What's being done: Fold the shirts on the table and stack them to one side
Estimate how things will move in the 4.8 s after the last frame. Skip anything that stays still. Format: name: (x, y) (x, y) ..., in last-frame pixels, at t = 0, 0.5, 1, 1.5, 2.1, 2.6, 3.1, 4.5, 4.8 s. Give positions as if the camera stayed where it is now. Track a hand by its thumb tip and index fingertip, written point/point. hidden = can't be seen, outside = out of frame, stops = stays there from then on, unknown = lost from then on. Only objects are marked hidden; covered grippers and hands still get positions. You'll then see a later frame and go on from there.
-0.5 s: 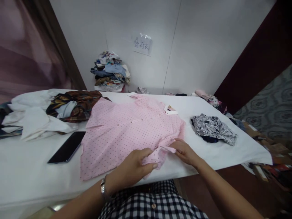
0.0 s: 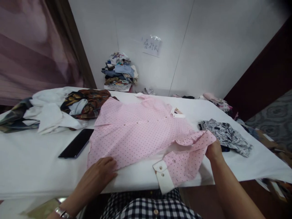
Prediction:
pink polka-dot shirt: (144, 133) (141, 118) (137, 118) (138, 117) (131, 113) (143, 112) hidden (138, 118) (138, 118)
left hand: (114, 172)/(117, 166) (103, 124)/(104, 125) (103, 127)/(97, 124) (98, 128)/(97, 123) (151, 115)/(145, 104) (136, 111)/(141, 109) unknown
right hand: (203, 135)/(201, 133) (187, 100)/(185, 102) (181, 120)/(183, 118) (185, 115)/(185, 112) (158, 105)/(157, 98) (147, 135)/(144, 118) (151, 137)/(149, 127) (173, 119)/(174, 120) (176, 123)/(177, 124)

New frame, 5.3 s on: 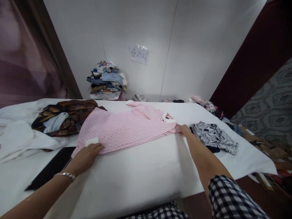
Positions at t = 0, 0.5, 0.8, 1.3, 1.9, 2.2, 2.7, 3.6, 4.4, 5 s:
pink polka-dot shirt: (129, 128) (144, 138) (143, 140) (148, 141) (147, 142) (142, 144) (144, 143) (144, 146) (143, 140) (142, 140)
left hand: (94, 153)/(105, 148) (112, 165)/(123, 162) (107, 173)/(120, 165) (109, 174)/(117, 163) (136, 159)/(137, 147) (135, 160)/(137, 147) (136, 160)/(137, 147) (135, 114)/(134, 114) (154, 111)/(156, 112) (113, 125)/(111, 123)
right hand: (177, 124)/(178, 126) (197, 134)/(198, 136) (195, 133)/(195, 132) (163, 149)/(161, 141) (158, 116)/(157, 116) (147, 110)/(150, 110) (146, 118)/(143, 118) (168, 122)/(163, 117) (162, 105)/(157, 106) (172, 95)/(167, 97)

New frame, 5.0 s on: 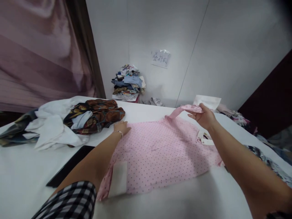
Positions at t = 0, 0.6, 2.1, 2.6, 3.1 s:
pink polka-dot shirt: (160, 152) (157, 157) (158, 167) (154, 167) (150, 186)
left hand: (130, 127)/(128, 125) (128, 128)/(128, 122) (120, 155)/(125, 155) (121, 160)/(125, 162) (133, 136)/(145, 136)
right hand: (200, 103)/(194, 105) (224, 101)/(220, 105) outside outside (168, 114)/(162, 108)

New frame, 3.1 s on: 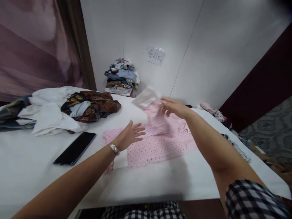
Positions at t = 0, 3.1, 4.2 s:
left hand: (133, 122)/(142, 124) (121, 129)/(121, 131) (118, 130)/(113, 136)
right hand: (163, 102)/(159, 99) (182, 123)/(182, 122) (180, 125)/(178, 126)

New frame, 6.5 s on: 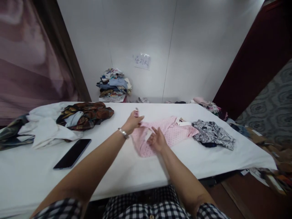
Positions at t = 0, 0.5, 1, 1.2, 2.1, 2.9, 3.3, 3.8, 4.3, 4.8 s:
pink polka-dot shirt: (164, 133) (161, 133) (159, 133) (161, 134) (160, 135) (163, 135) (146, 142) (146, 143) (144, 144) (147, 143)
left hand: (144, 117)/(138, 112) (134, 134)/(128, 133) unknown
right hand: (159, 127)/(152, 127) (164, 132)/(166, 128) (160, 135)/(162, 129) (163, 141)/(165, 133) (144, 160)/(142, 162) (146, 137)/(149, 131) (129, 152)/(132, 142) (139, 131)/(143, 126) (139, 135)/(142, 128) (130, 145)/(135, 136)

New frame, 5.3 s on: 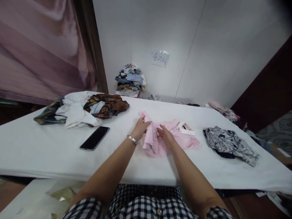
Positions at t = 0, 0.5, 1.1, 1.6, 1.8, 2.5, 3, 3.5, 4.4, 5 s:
pink polka-dot shirt: (164, 136) (172, 137) (172, 137) (171, 137) (170, 136) (154, 140) (154, 140) (155, 142) (155, 140) (157, 142)
left hand: (152, 122)/(147, 117) (153, 130)/(149, 127) (154, 117)/(152, 120) (152, 119)/(149, 120) (156, 125)/(150, 125) (139, 133)/(135, 128) (140, 134)/(135, 129) (140, 134)/(134, 129) (141, 134)/(137, 131) (150, 124)/(148, 119)
right hand: (163, 126)/(160, 124) (175, 136)/(176, 131) (175, 139)/(175, 131) (175, 139)/(175, 132) (173, 139)/(174, 131) (171, 140)/(169, 133) (165, 132)/(164, 126) (159, 128)/(158, 125) (167, 146)/(163, 146) (171, 152)/(169, 154)

